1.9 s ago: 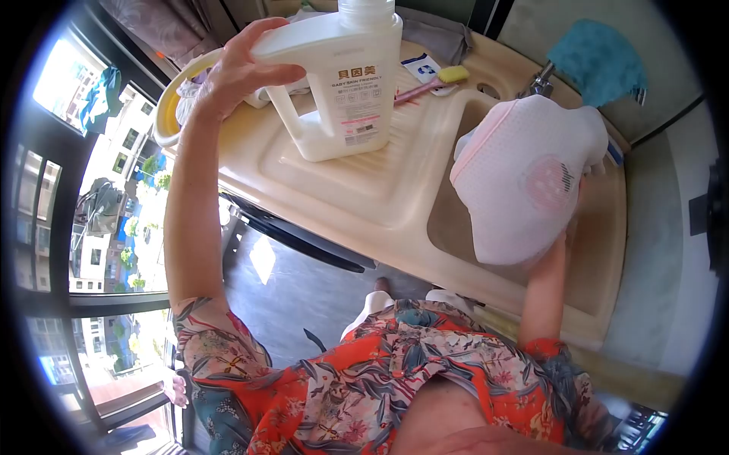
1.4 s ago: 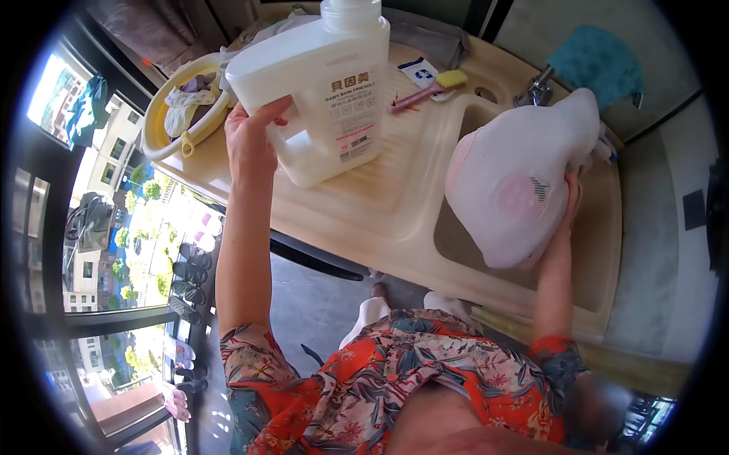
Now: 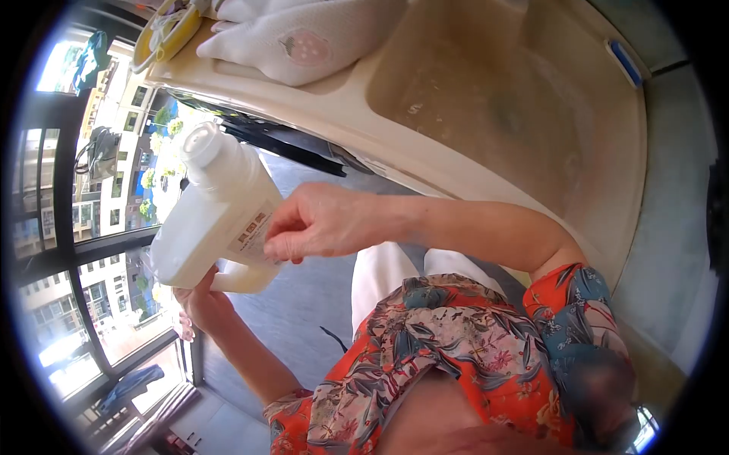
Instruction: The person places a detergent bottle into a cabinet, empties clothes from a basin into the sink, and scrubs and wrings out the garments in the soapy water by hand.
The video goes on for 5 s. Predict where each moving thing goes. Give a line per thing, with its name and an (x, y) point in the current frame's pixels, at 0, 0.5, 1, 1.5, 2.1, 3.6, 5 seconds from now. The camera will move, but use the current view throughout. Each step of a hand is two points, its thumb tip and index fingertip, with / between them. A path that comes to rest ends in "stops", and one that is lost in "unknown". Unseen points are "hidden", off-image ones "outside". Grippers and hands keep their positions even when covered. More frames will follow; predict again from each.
white detergent bottle: (219, 216) (380, 236) (442, 269) (440, 259) (394, 184) hidden hidden
white cabinet door: hidden (388, 183) (394, 191) (370, 227) (338, 227) (355, 230) (407, 205)
left hand: (208, 266)/(189, 252) (386, 284)/(388, 269) (445, 224)/(444, 206) (399, 272)/(390, 261) (330, 261)/(326, 258) (358, 278)/(349, 273) (130, 47)/(144, 51)
right hand: (272, 253)/(276, 252) (385, 270)/(378, 264) (447, 292)/(444, 282) (445, 286)/(448, 278) (396, 185)/(398, 179) (396, 238)/(397, 237) (447, 250)/(449, 251)

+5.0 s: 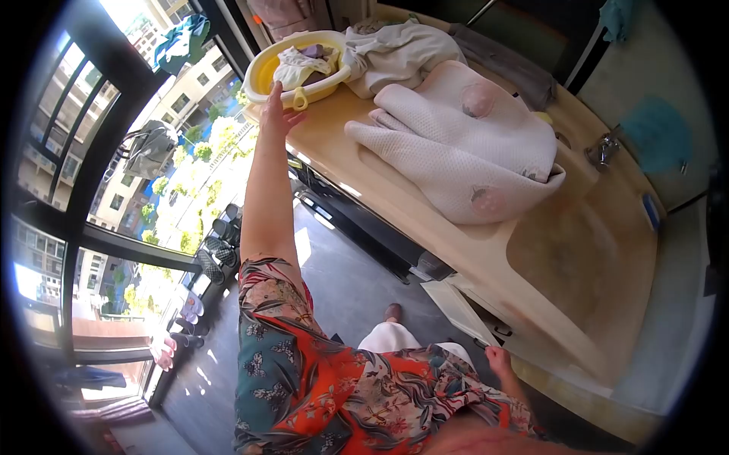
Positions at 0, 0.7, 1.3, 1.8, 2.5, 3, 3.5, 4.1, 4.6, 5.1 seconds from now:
pale pink quilted strawberry cloth: (461, 142) (461, 142) (461, 142) (461, 142) (461, 142) (461, 142) (461, 142) (436, 138) (400, 133) (400, 133)
yellow plastic basin: (298, 68) (293, 31) (603, 168) (401, 44) (266, 115) (279, 99) stops
cream dotted baby bib: (294, 68) (275, 30) (597, 237) (534, 239) (534, 239) (540, 234) (537, 237) (537, 244) (517, 254) (531, 250)
small purple garment: (316, 52) (333, 9) (550, 258) (574, 260) (574, 260) (574, 260) (543, 262) (569, 262) stops
small off-white frilly garment: hidden (298, 48) (611, 233) (555, 294) (553, 292) (549, 287) stops
pink-handled yellow brush: hidden (500, 112) (500, 112) (500, 112) (500, 112) (500, 112) (500, 112) (500, 112) (496, 116) (513, 99)
left hand: (280, 82)/(282, 94) (256, 87)/(260, 83) (589, 175)/(610, 152) (365, 118)/(356, 103) (246, 144)/(245, 145) (252, 150)/(248, 146) (528, 229)/(530, 222) (518, 177)/(526, 166) (476, 130)/(475, 122) (504, 116)/(502, 110)
right hand: (488, 349)/(488, 350) (574, 323)/(566, 315) (587, 267)/(579, 264) (571, 273)/(568, 267) (557, 282)/(557, 278) (539, 265)/(547, 245) (540, 250)/(541, 249) (550, 240)/(547, 239) (527, 254)/(528, 253) (544, 240)/(541, 242)

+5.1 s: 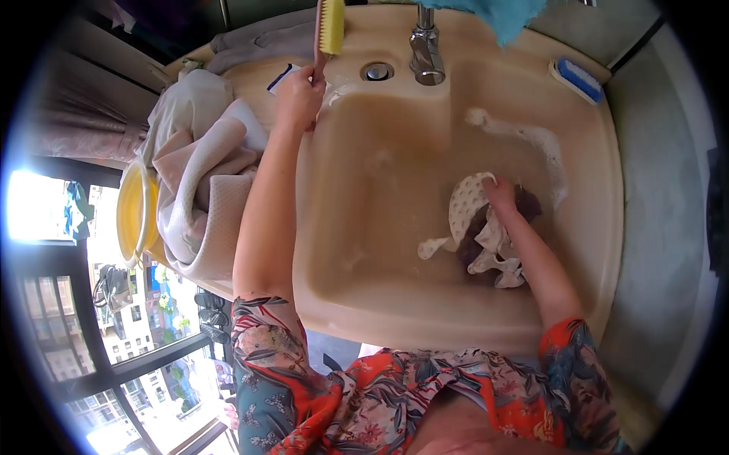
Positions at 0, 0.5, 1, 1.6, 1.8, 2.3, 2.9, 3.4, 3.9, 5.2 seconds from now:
cream dotted baby bib: (464, 207) (454, 224) (445, 227) (404, 188) (384, 191) (374, 176) (376, 167) (432, 186) (424, 170) (434, 200)
pink-handled yellow brush: (325, 48) (380, 51) (363, 58) stops
left hand: (319, 81)/(315, 74) (367, 57)/(355, 46) (428, 160)/(435, 174) (409, 166)/(409, 166) (393, 161)/(396, 159) (388, 152)/(393, 157) (378, 148)/(385, 143) (434, 182)/(438, 172) (399, 136)/(423, 123) (382, 148)/(435, 132)
right hand: (480, 182)/(479, 184) (468, 194)/(470, 196) (429, 169)/(433, 173) (431, 144)/(431, 146) (388, 125)/(389, 123) (285, 101)/(294, 89) (291, 75)/(305, 85) (428, 163)/(421, 165) (414, 149)/(415, 148) (412, 152)/(423, 151)

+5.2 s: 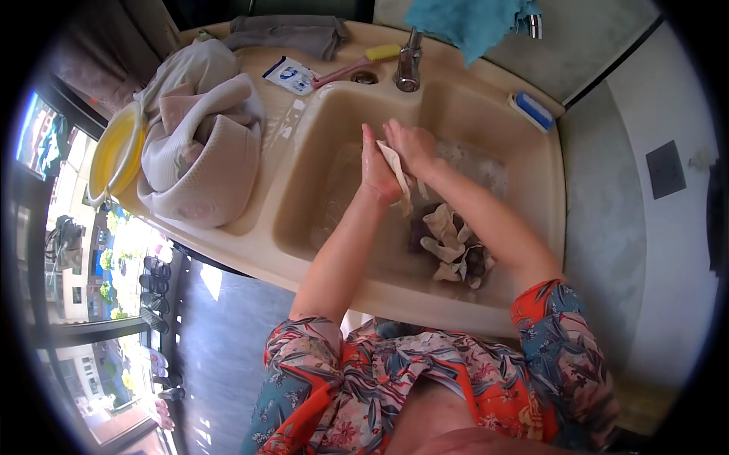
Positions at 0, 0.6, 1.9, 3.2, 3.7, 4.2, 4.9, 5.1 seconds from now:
cream dotted baby bib: (395, 173) (407, 158) (404, 174) (408, 159) (353, 171) (378, 178) (380, 162) (405, 168)
left hand: (360, 127)/(403, 124) (357, 127)/(403, 127) (381, 133)/(410, 127) (396, 145)/(412, 137) (343, 149)/(353, 145) (372, 166)/(376, 168) (375, 143)/(383, 138) (391, 148)/(396, 143)
right hand: (383, 134)/(391, 137) (370, 146)/(381, 150) (390, 129)/(396, 135) (415, 133)/(416, 129) (368, 120)/(368, 129) (280, 62)/(286, 66) (404, 148)/(401, 155) (425, 143)/(421, 147)

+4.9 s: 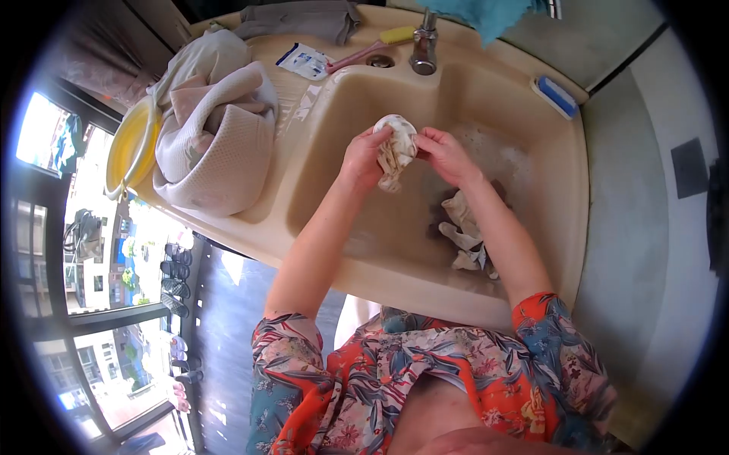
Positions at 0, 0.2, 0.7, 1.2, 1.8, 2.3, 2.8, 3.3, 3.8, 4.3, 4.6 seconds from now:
cream dotted baby bib: (395, 148) (421, 154) (420, 156) (411, 179) (441, 150) (425, 186) (424, 153) (446, 133) (438, 140) (411, 151) (416, 169)
left hand: (389, 128)/(397, 123) (407, 133)/(412, 128) (396, 132)/(412, 141) (399, 136)/(411, 141) (433, 143)/(431, 149) (400, 130)/(413, 142) (399, 122)/(407, 129) (445, 156)/(451, 142) (423, 138)/(419, 136) (393, 122)/(404, 137) (391, 126)/(409, 138)
right hand: (419, 133)/(417, 141) (442, 127)/(438, 132) (401, 121)/(408, 132) (392, 138)/(403, 147) (461, 113)/(454, 121) (400, 117)/(409, 127) (425, 112)/(423, 115) (452, 117)/(438, 99) (465, 139)/(451, 125) (412, 134)/(407, 132) (398, 135)/(406, 141)

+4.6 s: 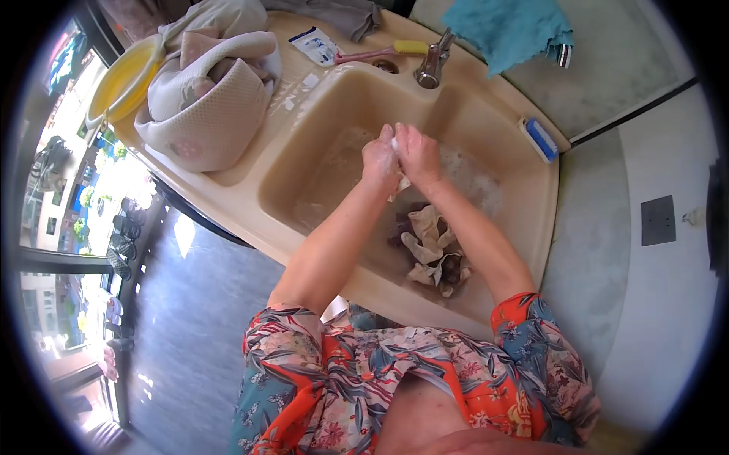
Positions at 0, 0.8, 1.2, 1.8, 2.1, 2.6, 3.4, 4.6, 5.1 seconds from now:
cream dotted baby bib: (399, 171) (437, 166) (441, 156) (369, 155) (370, 169) (402, 163) (402, 146) (390, 184) (402, 179)
left hand: (385, 125)/(398, 140) (436, 169)/(429, 171) (419, 144)/(411, 148) (374, 130)/(381, 138) (377, 137)/(379, 144) (401, 133)/(402, 140) (393, 141)/(395, 139) (382, 177)/(379, 176) (404, 154)/(415, 152)
right hand: (391, 133)/(396, 142) (441, 116)/(440, 112) (461, 142)/(461, 139) (369, 144)/(373, 143) (375, 150)/(379, 151) (391, 131)/(398, 137) (420, 122)/(413, 122) (406, 177)/(408, 179) (407, 154)/(403, 157)

